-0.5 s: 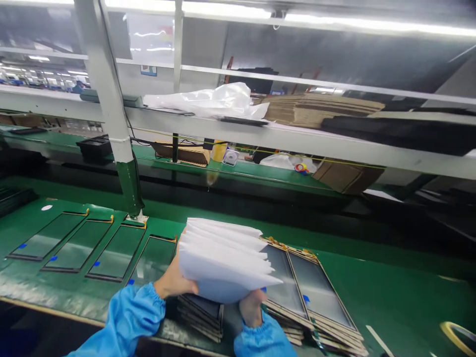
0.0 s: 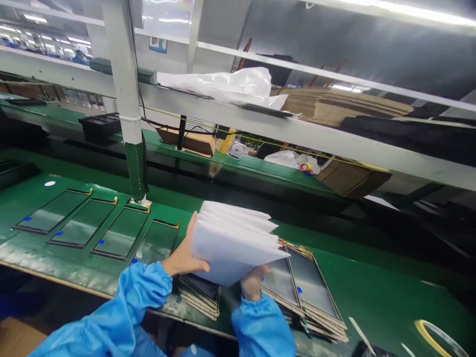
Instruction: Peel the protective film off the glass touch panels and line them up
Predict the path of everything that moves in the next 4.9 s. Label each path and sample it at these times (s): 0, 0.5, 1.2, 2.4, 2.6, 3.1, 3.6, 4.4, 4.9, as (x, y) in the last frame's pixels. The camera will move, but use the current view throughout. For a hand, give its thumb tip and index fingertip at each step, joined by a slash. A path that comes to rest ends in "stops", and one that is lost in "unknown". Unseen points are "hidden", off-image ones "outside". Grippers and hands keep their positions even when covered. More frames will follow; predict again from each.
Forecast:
stack of white protective sleeves: hidden (238, 238) (235, 230) (237, 224) (241, 220) (267, 205) (308, 196) hidden hidden
stack of black plastic bezels: hidden hidden (212, 271) (211, 270) (208, 268) (213, 258) (217, 253) (230, 243) (211, 203)

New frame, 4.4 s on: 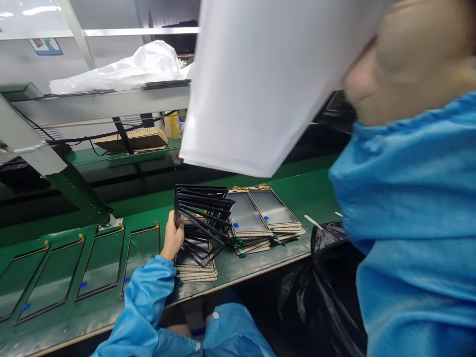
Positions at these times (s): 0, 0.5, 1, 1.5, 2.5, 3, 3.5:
stack of white protective sleeves: outside outside (360, 310) (378, 324) hidden hidden hidden
stack of black plastic bezels: (202, 218) (174, 195) (214, 222) (178, 248) (184, 223) (195, 231) (198, 238)
left hand: (182, 215)/(184, 213) (179, 212)/(177, 209) (197, 210)/(195, 210) (183, 229)/(188, 231) (167, 258)/(153, 214) (183, 250)/(165, 222) (182, 248)/(174, 233)

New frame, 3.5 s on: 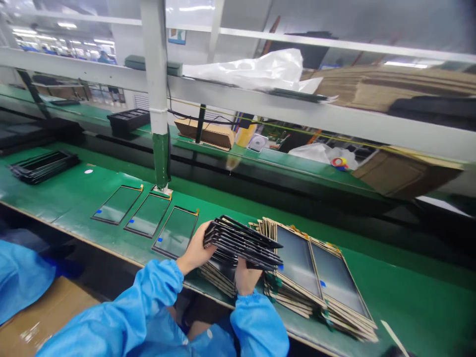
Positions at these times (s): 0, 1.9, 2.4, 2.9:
stack of black plastic bezels: (242, 244) hidden (31, 168) (31, 168)

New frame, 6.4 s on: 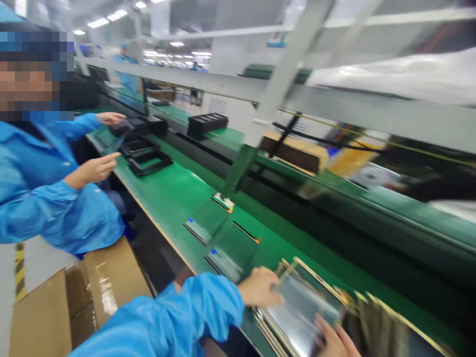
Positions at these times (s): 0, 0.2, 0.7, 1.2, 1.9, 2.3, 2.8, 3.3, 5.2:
glass touch panel: (303, 305) (311, 304) (336, 314) (323, 345) (265, 332) outside (298, 339) (294, 304) (279, 269)
tan adhesive backing strip: hidden hidden hidden hidden (299, 306) outside outside hidden hidden
left hand: (277, 282)/(275, 274) (293, 301)/(292, 284) (305, 294)/(294, 281) (285, 306)/(281, 290) (256, 308)/(253, 306) (263, 335)/(257, 337) (291, 306)/(290, 302) (279, 288)/(280, 269) (258, 268)/(262, 248)
right hand: (318, 321)/(329, 317) (330, 322)/(332, 319) (343, 321)/(329, 308) (350, 355)/(311, 337) (317, 318)/(295, 319) (307, 328)/(304, 336) outside unknown

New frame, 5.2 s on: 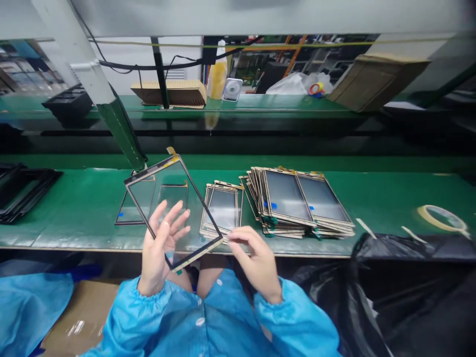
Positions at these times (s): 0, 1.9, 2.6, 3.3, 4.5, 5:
glass touch panel: (173, 211) (100, 204) (107, 201) (107, 201) hidden hidden
glass touch panel: (222, 210) (222, 210) (222, 210) (201, 259) (196, 228) (199, 274)
left hand: (168, 221)/(165, 203) (97, 191)/(90, 183) (221, 212)/(210, 192) (194, 248)/(203, 240) (196, 218)/(198, 213) (211, 261)/(213, 263)
right hand: (236, 236)/(233, 237) (257, 251)/(252, 244) (239, 209)/(240, 209) (243, 214)/(238, 231) unknown

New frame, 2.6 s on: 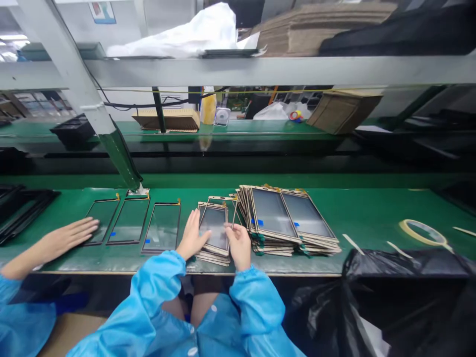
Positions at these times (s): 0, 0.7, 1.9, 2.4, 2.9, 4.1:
glass touch panel: (213, 226) (189, 278) (186, 246) (189, 295) (201, 282) (197, 237)
left hand: (211, 230)/(201, 210) (181, 265)/(190, 257) (184, 236)/(188, 230) (195, 278)/(199, 282) (202, 260)/(209, 259) (194, 236)/(194, 221)
right hand: (227, 226)/(229, 227) (225, 231)/(223, 247) unknown

